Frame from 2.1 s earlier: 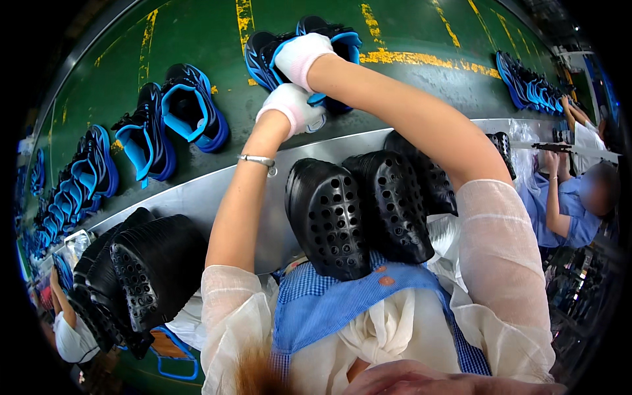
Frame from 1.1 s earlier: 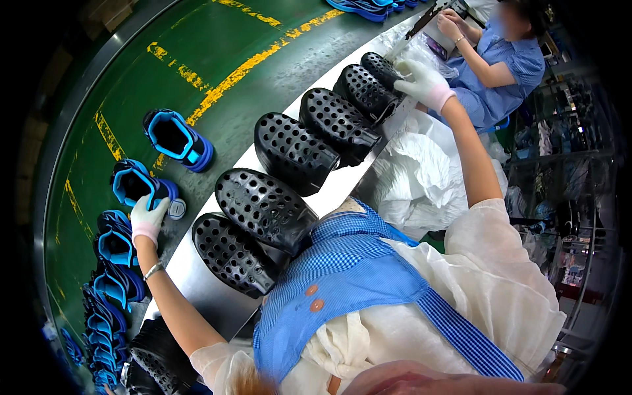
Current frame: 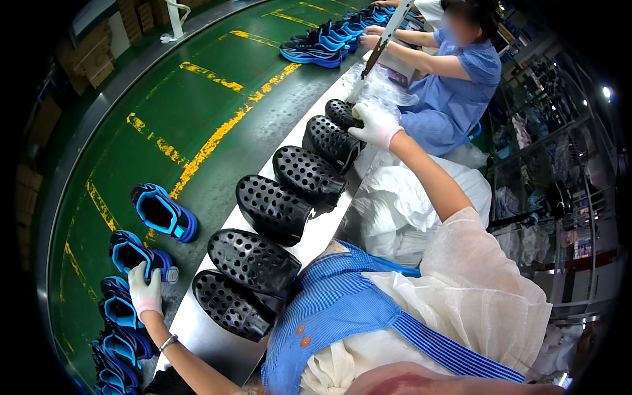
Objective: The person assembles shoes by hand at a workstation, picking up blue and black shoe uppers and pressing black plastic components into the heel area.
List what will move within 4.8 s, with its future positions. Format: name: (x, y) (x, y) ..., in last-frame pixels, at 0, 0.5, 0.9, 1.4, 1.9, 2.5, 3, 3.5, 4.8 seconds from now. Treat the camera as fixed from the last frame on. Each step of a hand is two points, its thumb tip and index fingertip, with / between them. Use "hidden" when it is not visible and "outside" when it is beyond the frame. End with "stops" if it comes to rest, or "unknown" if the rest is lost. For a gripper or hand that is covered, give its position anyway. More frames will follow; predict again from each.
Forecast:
blue and black sneaker: (164, 212) (164, 212) (164, 212) (164, 212) (164, 212) (150, 219) (150, 218) (151, 218) (160, 222)
black perforated plastic insert: (342, 114) (344, 113) (342, 99) (170, 240) (178, 234) (164, 208) hidden hidden hidden
left hand: (156, 272)/(143, 264) (147, 272)/(136, 265) (134, 259)/(121, 249) (150, 255)/(155, 215) (162, 240)/(168, 232) (185, 222)/(177, 216) (196, 221)/(192, 224) (199, 218)/(192, 221) (183, 241)/(175, 254)
right hand: (351, 131)/(357, 116) (354, 133)/(361, 117) (354, 117)/(362, 98) (201, 242)/(183, 219) (185, 232)/(196, 209) (152, 207)/(162, 186) (163, 215)/(159, 210) (160, 215)/(157, 211) (329, 44)/(332, 47)

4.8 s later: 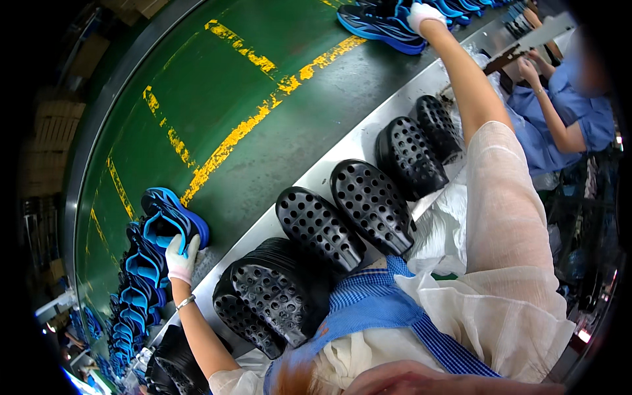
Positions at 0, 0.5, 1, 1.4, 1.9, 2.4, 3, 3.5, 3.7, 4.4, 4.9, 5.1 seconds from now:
blue and black sneaker: (174, 219) (173, 220) (174, 221) (170, 226) (168, 227) (159, 245) stops
blue and black sneaker: (381, 28) (353, 44) (200, 174) (193, 174) stops
blue and black sneaker: hidden (387, 50) (233, 136) (216, 143) stops
black perforated plastic insert: hidden hidden hidden (423, 143) (441, 121) (437, 140) (181, 258) (190, 232) (191, 199) hidden hidden hidden
left hand: (197, 238)/(188, 250) (199, 234)/(190, 245) (205, 226)/(199, 230) (197, 225)/(193, 231) (186, 234)/(172, 226) (181, 229)/(168, 214) (145, 238)/(164, 204) (157, 215)/(170, 198) (185, 204)/(195, 188) (241, 187)/(234, 178) (244, 182)/(237, 178) (243, 189)/(238, 182)
right hand: (414, 12)/(417, 16) (355, 37)/(366, 38) (217, 150)/(227, 137) (320, 90)/(330, 82) (456, 161)/(450, 135) (459, 162)/(461, 137) (216, 265)/(204, 223) (201, 242)/(224, 215) (205, 206)/(222, 180) (209, 173)/(210, 165) (213, 169)/(208, 164) (210, 177)/(204, 171)

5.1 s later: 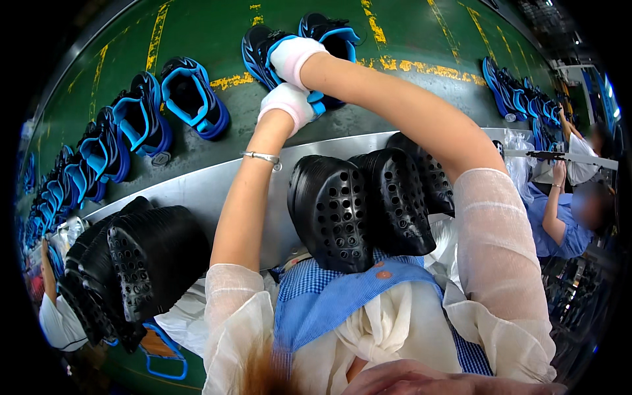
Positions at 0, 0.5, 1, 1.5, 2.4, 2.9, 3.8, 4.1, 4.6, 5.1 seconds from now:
blue and black sneaker: (271, 62) (276, 60) (268, 66) (252, 72) stops
blue and black sneaker: (331, 44) (331, 44) (331, 44) (331, 44) (332, 70) (355, 69) (355, 69) (319, 63) (313, 62) (308, 62)
black perforated plastic insert: hidden hidden (490, 160) (490, 160) (498, 158) (500, 117) (350, 82) (361, 88) hidden hidden
left hand: (314, 105)/(305, 97) (311, 101)/(297, 98) (296, 80)/(280, 90) (268, 103)/(254, 92) (338, 101)/(327, 86) (375, 81)/(365, 55) (366, 76)/(367, 72) (345, 109)/(335, 92) (352, 105)/(341, 100) (351, 108)/(333, 98)
right hand: (290, 72)/(284, 64) (285, 63)/(290, 59) (487, 131)/(483, 127) (533, 179)/(532, 174) (499, 178)/(508, 172) (506, 157)/(518, 145) (386, 106)/(395, 94) (388, 92)/(403, 90) (329, 72)/(327, 68) (318, 73)/(319, 69)

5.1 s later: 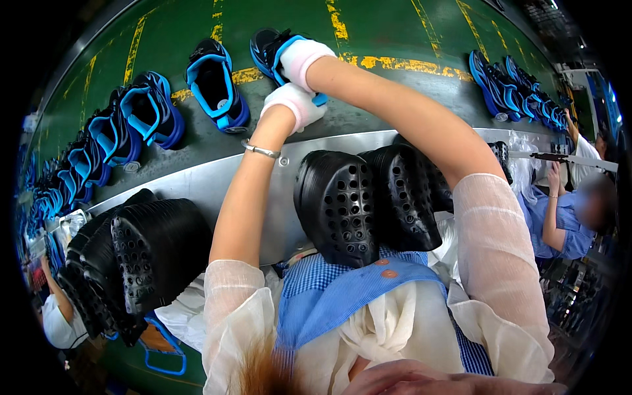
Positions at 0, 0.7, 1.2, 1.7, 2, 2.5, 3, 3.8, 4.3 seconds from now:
blue and black sneaker: (278, 61) (293, 72) (277, 78) (281, 77) (285, 75) (291, 72) (291, 73) (270, 72) (270, 72)
blue and black sneaker: (490, 85) (490, 85) (488, 86) (486, 91) (451, 65) (360, 67) (360, 67) (351, 64) (405, 55)
blue and black sneaker: hidden hidden hidden (508, 96) (467, 83) (392, 58) (388, 55) stops
black perforated plastic insert: hidden hidden (511, 164) (511, 164) (511, 164) (511, 164) (511, 164) (505, 171) (423, 107)
left hand: (325, 107)/(309, 97) (314, 105)/(300, 105) (291, 109)/(272, 112) (294, 111)/(276, 114) (302, 107)/(285, 110) (312, 102)/(297, 104) (303, 98)/(288, 78) (353, 89)/(346, 76) (427, 52)/(438, 60)
right hand: (289, 72)/(291, 67) (396, 49)/(397, 50) (509, 100)/(515, 107) (498, 94)/(501, 91) (464, 66)/(465, 64) (403, 61)/(397, 48) (514, 189)/(516, 176) (508, 195)/(515, 180) (472, 145)/(471, 111)

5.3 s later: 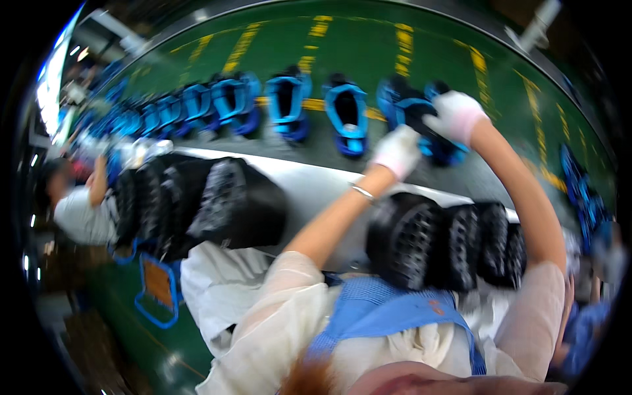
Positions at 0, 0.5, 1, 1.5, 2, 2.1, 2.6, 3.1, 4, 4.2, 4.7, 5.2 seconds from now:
blue and black sneaker: (403, 109) (396, 106) (394, 110) (368, 106) (361, 105) stops
blue and black sneaker: (446, 133) (446, 133) (446, 133) (446, 133) (422, 117) (415, 114) (418, 125) (417, 122) (415, 117) (413, 119) (412, 118) (414, 124)
black perforated plastic insert: hidden hidden hidden (551, 242) (542, 247) (542, 244) (546, 249) (478, 162) (445, 131) (426, 125) hidden hidden
left hand: (413, 148)/(413, 141) (416, 155)/(413, 149) (413, 159)/(411, 152) (368, 133)/(361, 121) (426, 144)/(431, 125) (427, 144)/(431, 126) (431, 156)/(435, 139) (472, 153)/(475, 151) (433, 158)/(430, 143) (433, 159)/(428, 147) (431, 161)/(419, 160) (424, 160)/(412, 158)
right hand: (427, 121)/(442, 119) (414, 112)/(415, 111) (409, 112)/(412, 111) (557, 189)/(559, 187) (533, 260)/(543, 256) (533, 257)/(543, 255) (541, 262)/(551, 261) (498, 190)/(508, 166) (455, 129)/(466, 127) (434, 128)/(439, 127) (424, 131)/(424, 128) (435, 129)/(435, 128)

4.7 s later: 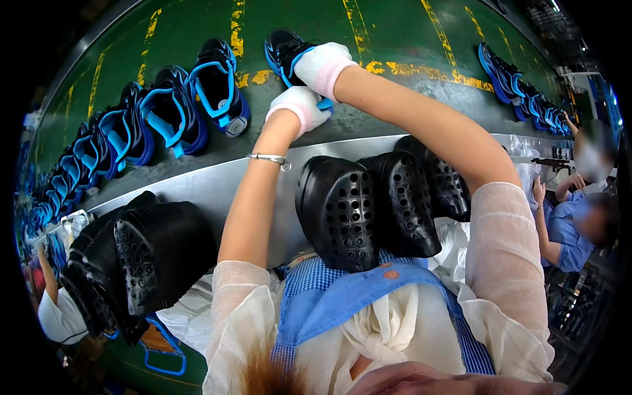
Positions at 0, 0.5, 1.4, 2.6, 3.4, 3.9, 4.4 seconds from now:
blue and black sneaker: (294, 65) (306, 70) (295, 72) (293, 72) (268, 63) stops
blue and black sneaker: (499, 73) (499, 73) (498, 84) (392, 62) (395, 76) (373, 75) hidden
blue and black sneaker: hidden hidden hidden (408, 69) (389, 65) stops
black perforated plastic insert: hidden hidden (507, 176) (507, 176) (507, 176) (509, 179) (466, 122)
left hand: (328, 108)/(316, 110) (321, 109)/(306, 111) (299, 110)/(290, 112) (317, 104)/(297, 100) (381, 93)/(386, 72) (367, 97)/(369, 84) (441, 67)/(446, 71)
right hand: (310, 76)/(310, 71) (321, 70)/(323, 67) (517, 97)/(518, 101) (398, 88)/(400, 77) (503, 200)/(509, 184) (503, 197)/(510, 188) (494, 161)/(501, 132)

